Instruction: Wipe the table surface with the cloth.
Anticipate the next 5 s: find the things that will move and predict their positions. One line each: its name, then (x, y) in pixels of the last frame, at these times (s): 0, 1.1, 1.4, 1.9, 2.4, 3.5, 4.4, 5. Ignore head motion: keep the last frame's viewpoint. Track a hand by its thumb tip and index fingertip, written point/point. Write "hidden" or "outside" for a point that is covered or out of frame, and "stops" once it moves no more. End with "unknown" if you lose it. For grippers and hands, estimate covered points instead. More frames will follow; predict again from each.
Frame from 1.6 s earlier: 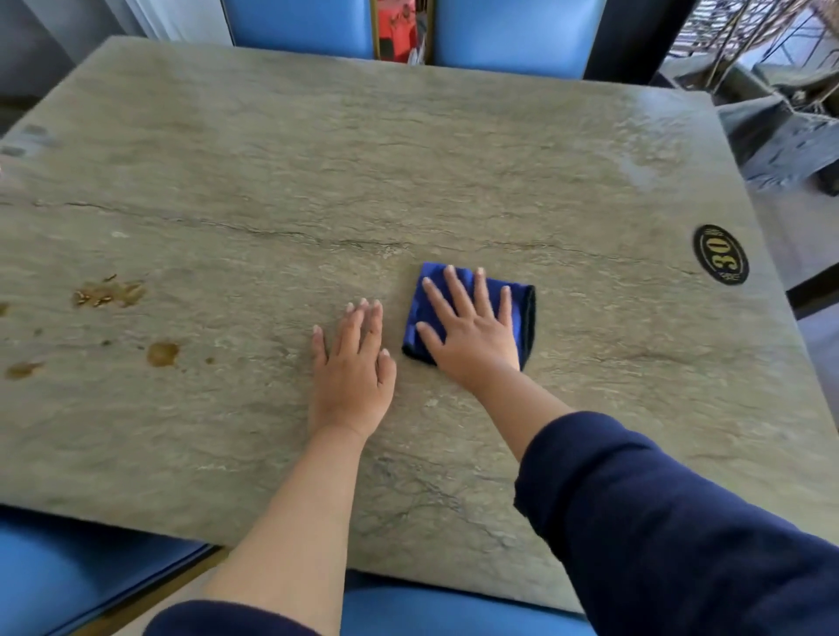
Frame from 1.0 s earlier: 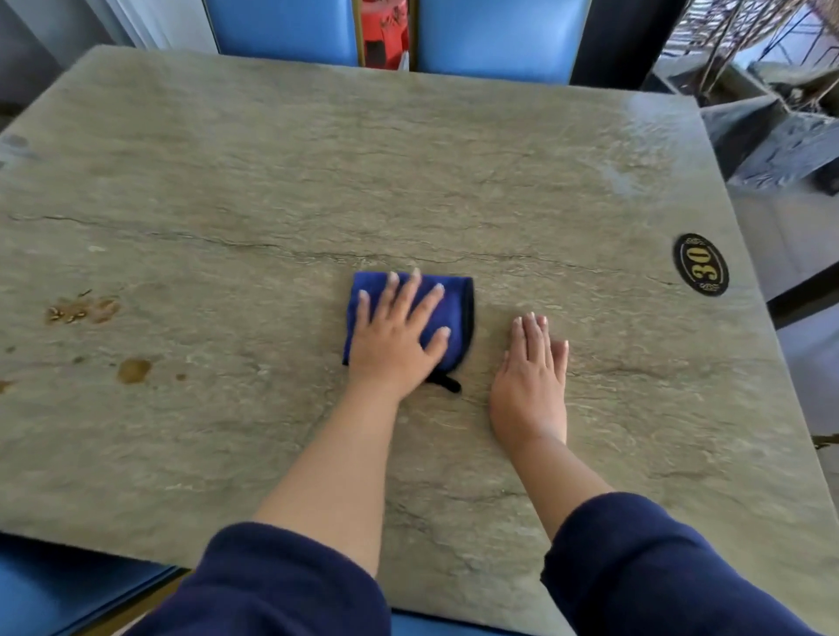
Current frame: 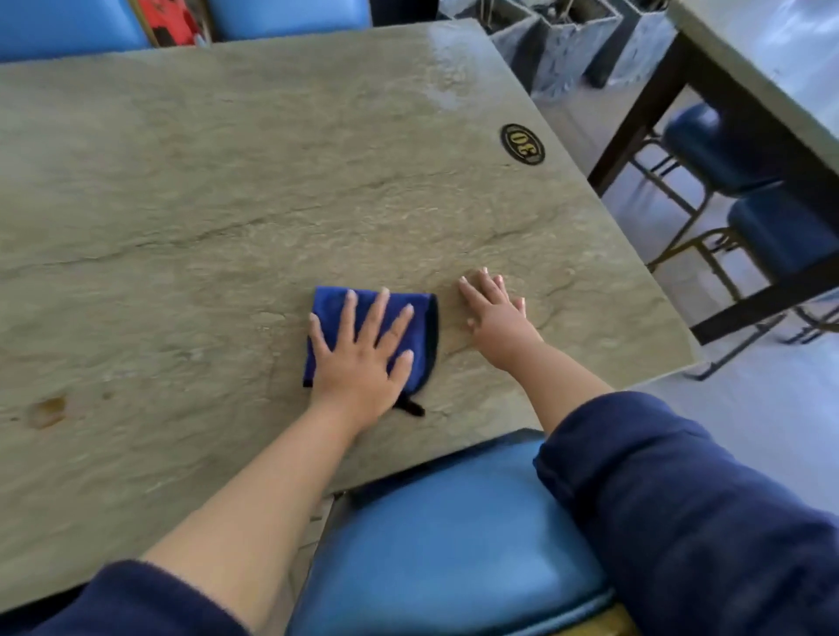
blue cloth with black trim: (374, 341) (207, 386) (244, 421) (167, 264) (183, 339) (108, 268) outside outside
left hand: (407, 352)/(405, 308) (253, 385)/(228, 343) (267, 446)/(264, 393) (199, 263)/(183, 230) (209, 339)/(201, 295) (7, 335)/outside outside outside
right hand: (476, 318)/(463, 275) (292, 333)/(274, 290) (288, 309)/(260, 280) (244, 292)/(250, 257) (259, 302)/(257, 264) (61, 288)/(76, 246) outside outside

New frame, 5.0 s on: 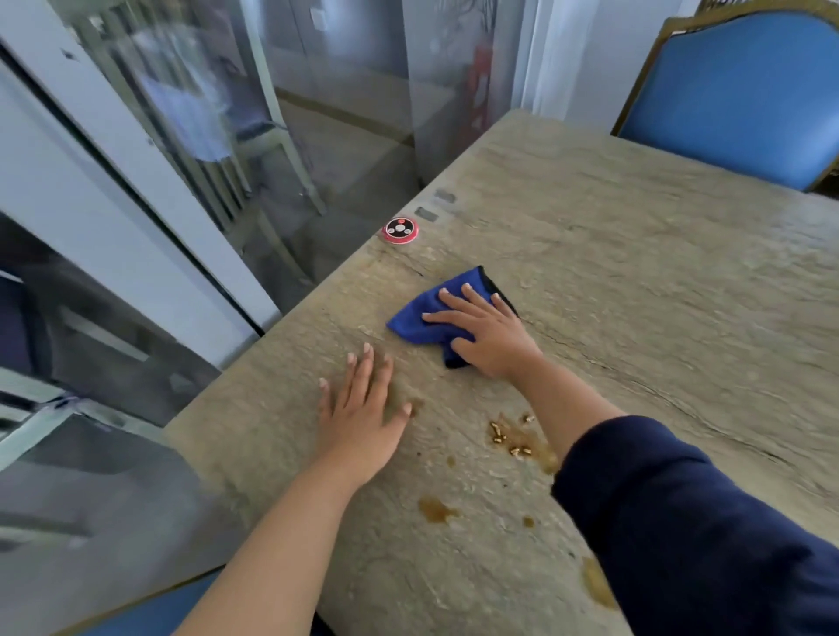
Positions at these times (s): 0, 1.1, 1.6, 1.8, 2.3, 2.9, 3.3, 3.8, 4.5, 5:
blue cloth with black trim: (452, 316) (404, 378) (370, 315) (329, 338) (338, 373) (274, 398) (291, 395) (293, 485) (385, 452) (539, 452)
left hand: (406, 396)/(385, 349) (393, 444)/(333, 353) (335, 501)/(296, 381) (338, 504)/(301, 386) (294, 405)/(283, 365) (309, 422)/(303, 366) (314, 413)/(325, 363) (287, 426)/(304, 380) (368, 374)/(361, 343) (393, 413)/(400, 365)
right hand: (454, 338)/(426, 305) (384, 408)/(376, 361) (330, 322)/(346, 286) (316, 366)/(302, 329) (340, 401)/(341, 362) (399, 421)/(402, 376) (394, 430)/(398, 382) (360, 463)/(360, 421) (316, 469)/(342, 413) (502, 427)/(542, 397)

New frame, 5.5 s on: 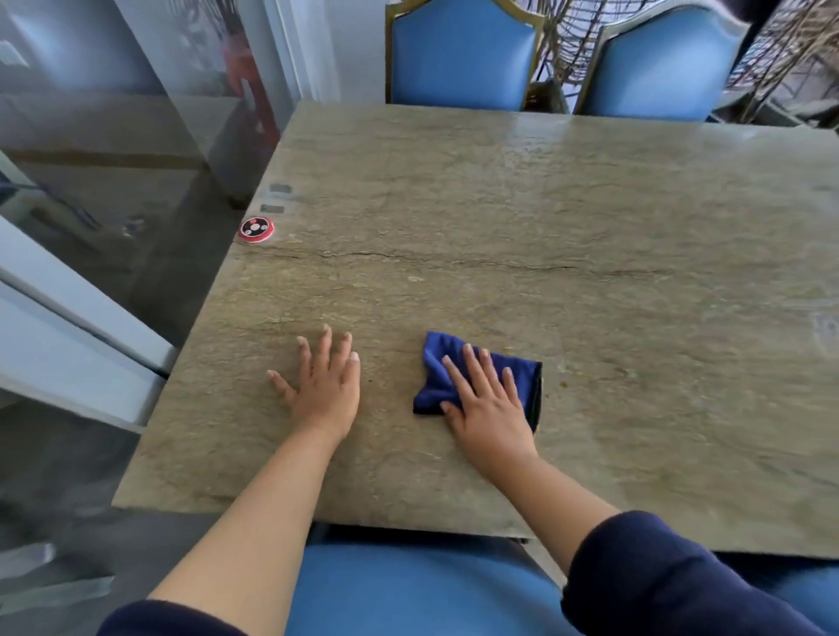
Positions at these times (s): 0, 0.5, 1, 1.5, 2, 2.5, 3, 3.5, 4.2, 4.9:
blue cloth with black trim: (478, 382) (487, 407) (448, 297) (433, 492) (427, 435) (437, 330) (460, 387) (443, 299) (475, 309) (535, 319)
left hand: (349, 355)/(347, 328) (366, 359)/(364, 334) (357, 368)/(350, 337) (360, 364)/(365, 342) (352, 365)/(358, 343) (375, 366)/(355, 340) (468, 398)/(466, 368) (439, 309)/(467, 286) (469, 328)/(492, 307) (531, 335)/(557, 314)
right hand: (442, 401)/(447, 356) (444, 429)/(449, 381) (421, 305)/(420, 273) (457, 521)/(402, 518) (437, 460)/(391, 440) (437, 344)/(404, 314) (538, 375)/(518, 350) (622, 385)/(641, 360) (635, 411)/(646, 378) (644, 413)/(659, 379)

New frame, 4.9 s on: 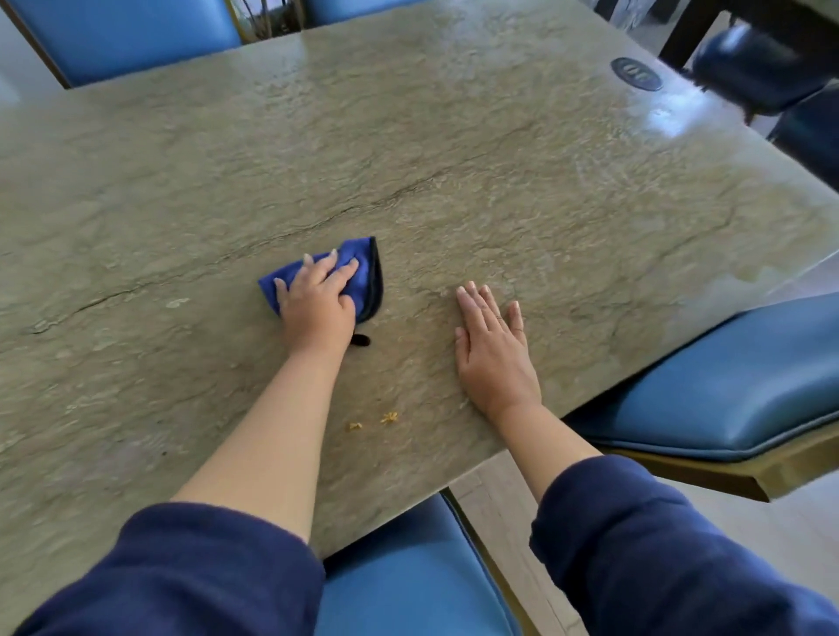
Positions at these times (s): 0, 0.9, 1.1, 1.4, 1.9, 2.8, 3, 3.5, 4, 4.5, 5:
blue cloth with black trim: (330, 282) (435, 295) (344, 355) (338, 334) (390, 470) (478, 448) (508, 417) (498, 407) (507, 359) (499, 240) (389, 399)
left hand: (334, 301)/(352, 265) (297, 394)/(266, 365) (284, 388)/(275, 368) (259, 387)/(248, 368) (297, 381)/(255, 367) (384, 369)/(338, 346) (436, 375)/(401, 337) (424, 371)/(403, 336) (420, 352)/(397, 307) (417, 350)/(392, 305) (306, 377)/(297, 345)
right hand: (462, 326)/(463, 286) (418, 304)/(402, 267) (360, 368)/(305, 353) (354, 332)/(308, 340) (413, 471)/(384, 500) (505, 450)/(462, 465) (537, 402)/(499, 403) (465, 446)/(452, 392) (464, 374)/(473, 325) (458, 251)/(469, 214) (362, 444)/(329, 405)

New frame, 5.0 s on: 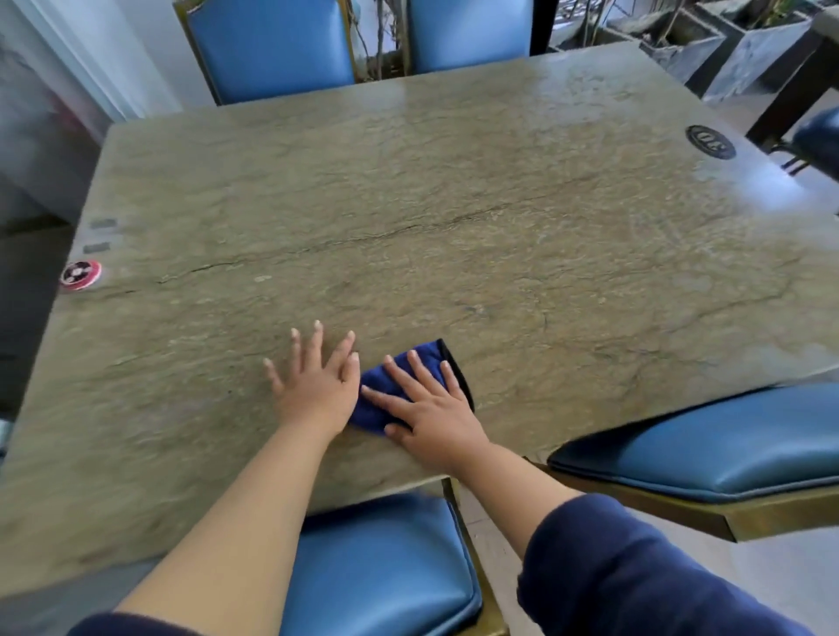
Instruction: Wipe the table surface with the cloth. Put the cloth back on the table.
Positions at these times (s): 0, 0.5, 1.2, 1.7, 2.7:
blue cloth with black trim: (413, 388) (408, 369) (463, 499) (621, 398) outside
left hand: (349, 354)/(348, 329) (326, 378)/(304, 350) (377, 406)/(348, 380) (567, 363)/(562, 395) outside
right hand: (383, 421)/(363, 381) (380, 403)/(362, 362) (484, 485)/(436, 488) (620, 365)/(597, 336) outside

